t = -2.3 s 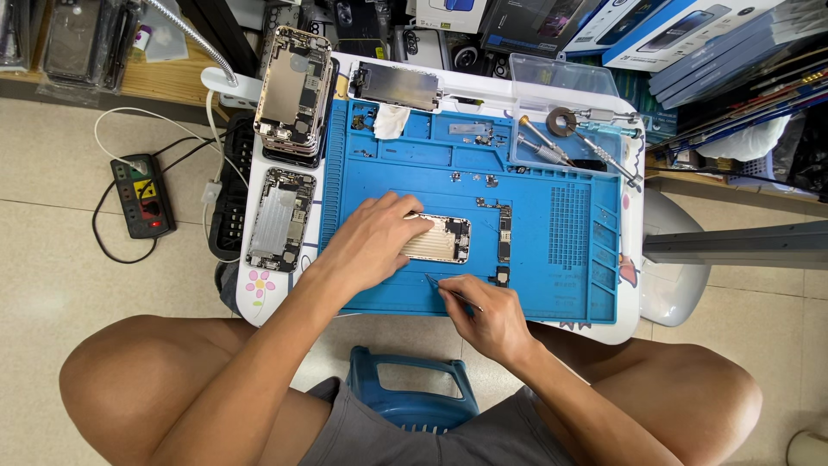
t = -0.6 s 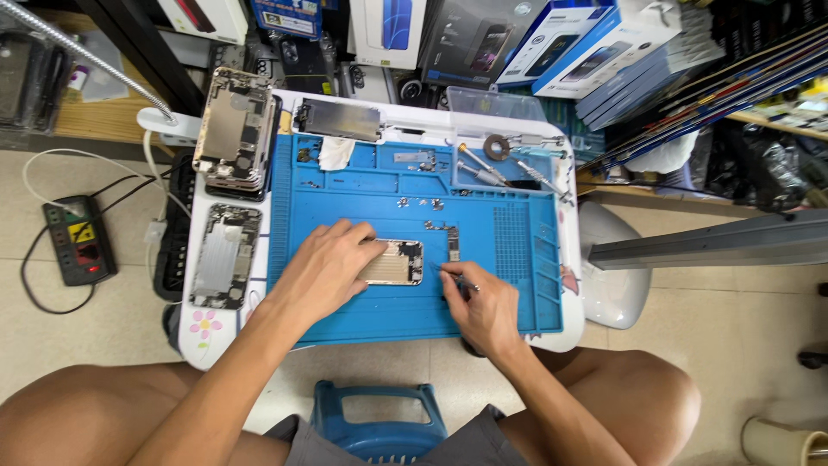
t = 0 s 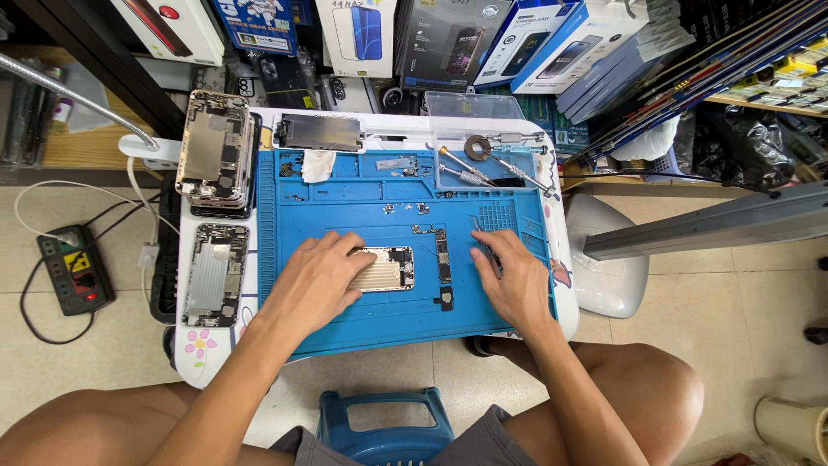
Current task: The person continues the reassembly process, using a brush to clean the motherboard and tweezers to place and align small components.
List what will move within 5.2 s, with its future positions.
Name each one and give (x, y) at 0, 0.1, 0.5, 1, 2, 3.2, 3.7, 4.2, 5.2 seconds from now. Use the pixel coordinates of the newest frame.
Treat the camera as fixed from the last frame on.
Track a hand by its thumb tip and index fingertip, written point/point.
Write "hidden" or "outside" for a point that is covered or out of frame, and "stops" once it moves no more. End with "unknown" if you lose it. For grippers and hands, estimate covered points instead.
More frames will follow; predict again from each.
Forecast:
pink and white toothbrush: (547, 181) (547, 181) (547, 181) (554, 209) (374, 369) (338, 376) (371, 328) (329, 382) (347, 369)
left hand: (357, 292)/(367, 268) (357, 292)/(367, 266) (354, 293)/(370, 263) (354, 292)/(375, 255) (344, 284)/(373, 256) (333, 282)/(349, 279) (333, 293)/(359, 259) (333, 288)/(359, 260) (331, 281)/(358, 257)
right hand: (478, 244)/(474, 235) (477, 248)/(473, 236) (506, 234)/(503, 230) (557, 232)/(561, 233) (399, 407)/(385, 374) (366, 404)/(352, 375) (385, 352)/(377, 323) (360, 400)/(338, 376) (373, 393)/(359, 366)

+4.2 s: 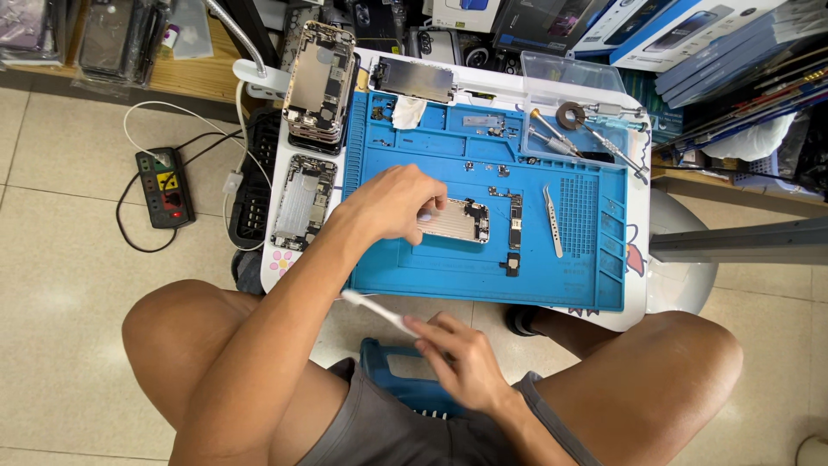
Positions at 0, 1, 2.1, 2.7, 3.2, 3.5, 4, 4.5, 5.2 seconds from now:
pink and white toothbrush: (396, 320) (413, 312) (385, 335) (401, 353) (493, 329) (461, 337) (515, 335) (420, 344) (445, 299)
left hand: (407, 236)/(434, 213) (402, 230)/(432, 211) (405, 231)/(433, 211) (403, 228)/(430, 216) (404, 231)/(430, 214) (403, 226)/(429, 213) (403, 230)/(429, 214) (401, 232)/(430, 214) (412, 238)/(424, 228)
right hand: (421, 343)/(404, 316) (433, 339)/(423, 312) (409, 357)/(395, 333) (424, 374)/(408, 346) (496, 363)/(504, 335) (467, 374)/(473, 345) (510, 366)/(525, 339) (434, 370)/(430, 338) (454, 333)/(454, 301)

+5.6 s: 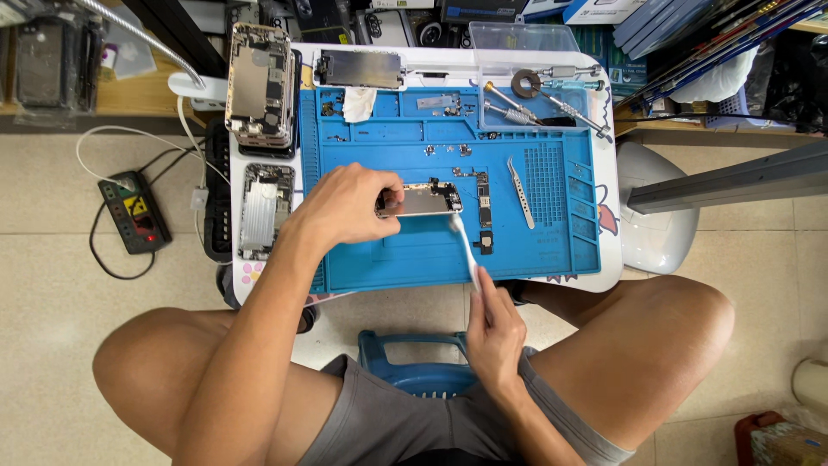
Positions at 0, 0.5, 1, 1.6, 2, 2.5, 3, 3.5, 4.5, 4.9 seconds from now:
metal tweezers: (520, 194) (520, 194) (520, 194) (520, 194) (520, 194) (520, 194) (520, 194) (518, 185) (498, 215) (494, 216)
pink and white toothbrush: (472, 267) (390, 320) (382, 296) (591, 164) (595, 153) (611, 156) stops
left hand: (384, 223)/(393, 215) (384, 225)/(390, 220) (382, 229)/(396, 210) (386, 230)/(404, 202) (387, 230)/(405, 202) (387, 231)/(404, 202) (386, 229)/(403, 203) (383, 231)/(401, 203) (423, 234)/(429, 205) (436, 227)/(437, 214)
right hand: (476, 296)/(482, 268) (411, 343)/(397, 313) (406, 322)/(393, 293) (618, 190)/(611, 177) (604, 169)/(610, 155) (613, 158)/(617, 159) (635, 160)/(630, 156) (523, 186)/(535, 181) (492, 214)/(487, 212) (484, 212)/(480, 210)

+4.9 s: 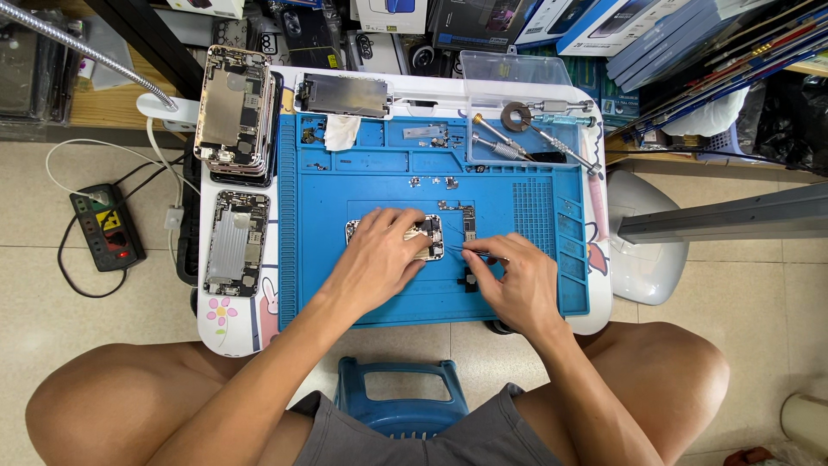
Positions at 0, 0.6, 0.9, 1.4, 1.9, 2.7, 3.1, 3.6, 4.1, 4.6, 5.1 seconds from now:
metal tweezers: (480, 254) (480, 253) (477, 248) (476, 248) (485, 260) (422, 293) (422, 295) (421, 295) (500, 250) (517, 232) (512, 221)
left hand: (419, 262)/(421, 248) (416, 263)/(420, 250) (418, 263)/(421, 249) (416, 264)/(423, 246) (392, 268)/(413, 239) (390, 266)/(406, 239) (390, 264)/(405, 238) (388, 266)/(407, 238) (379, 261)/(409, 235) (412, 263)/(421, 251) (412, 261)/(426, 249)
right hand: (469, 251)/(464, 249) (470, 250)/(465, 246) (472, 248)/(467, 244) (469, 248)/(463, 245) (468, 260)/(458, 255) (421, 292)/(411, 286) (424, 293)/(414, 290) (422, 293)/(412, 288) (484, 244)/(481, 240) (508, 250)/(507, 228) (504, 262)/(503, 235)

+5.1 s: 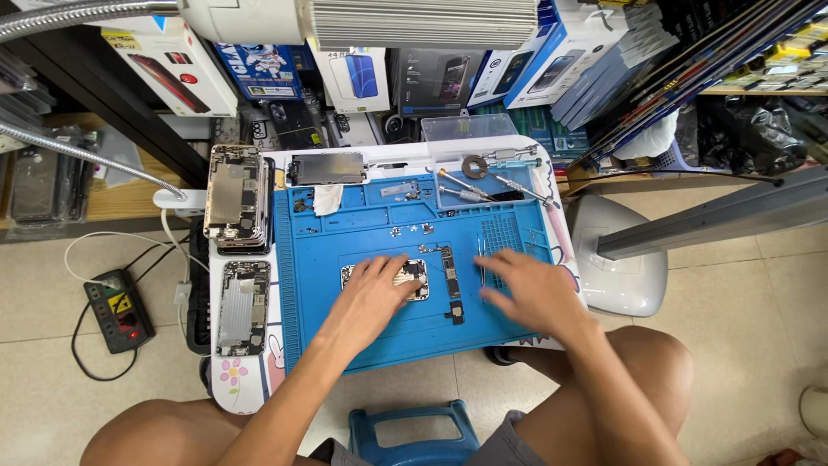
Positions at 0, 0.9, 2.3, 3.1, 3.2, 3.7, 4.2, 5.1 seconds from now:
small silver screwdriver: (516, 163) (521, 160) (449, 280) (431, 284) stops
right hand: (481, 290)/(478, 266) (537, 163)/(542, 154) (440, 272)/(449, 276) (423, 281)/(435, 283) stops

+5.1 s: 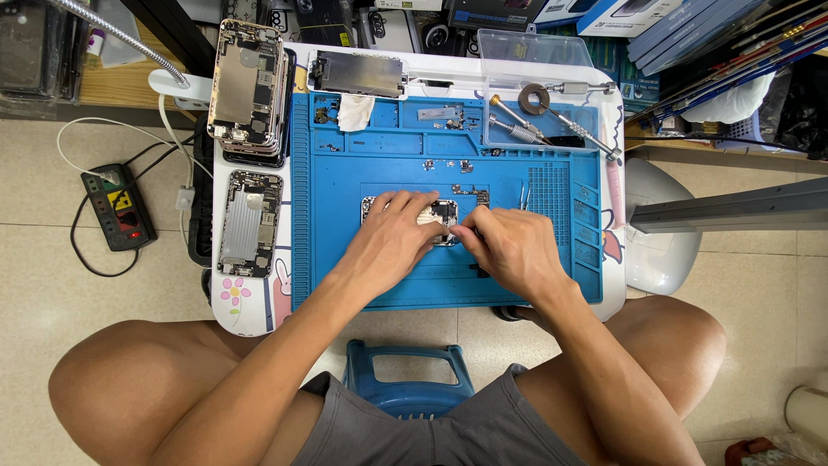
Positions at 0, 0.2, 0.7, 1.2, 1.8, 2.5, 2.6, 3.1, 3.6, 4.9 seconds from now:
right hand: (459, 226)/(470, 233) (457, 226)/(468, 233) (459, 225)/(470, 234) (460, 225)/(471, 234) (456, 230)/(465, 242) (456, 231)/(451, 220) (455, 235)/(449, 224) (452, 232)/(451, 224) (454, 234)/(456, 223) (463, 248)/(452, 232)

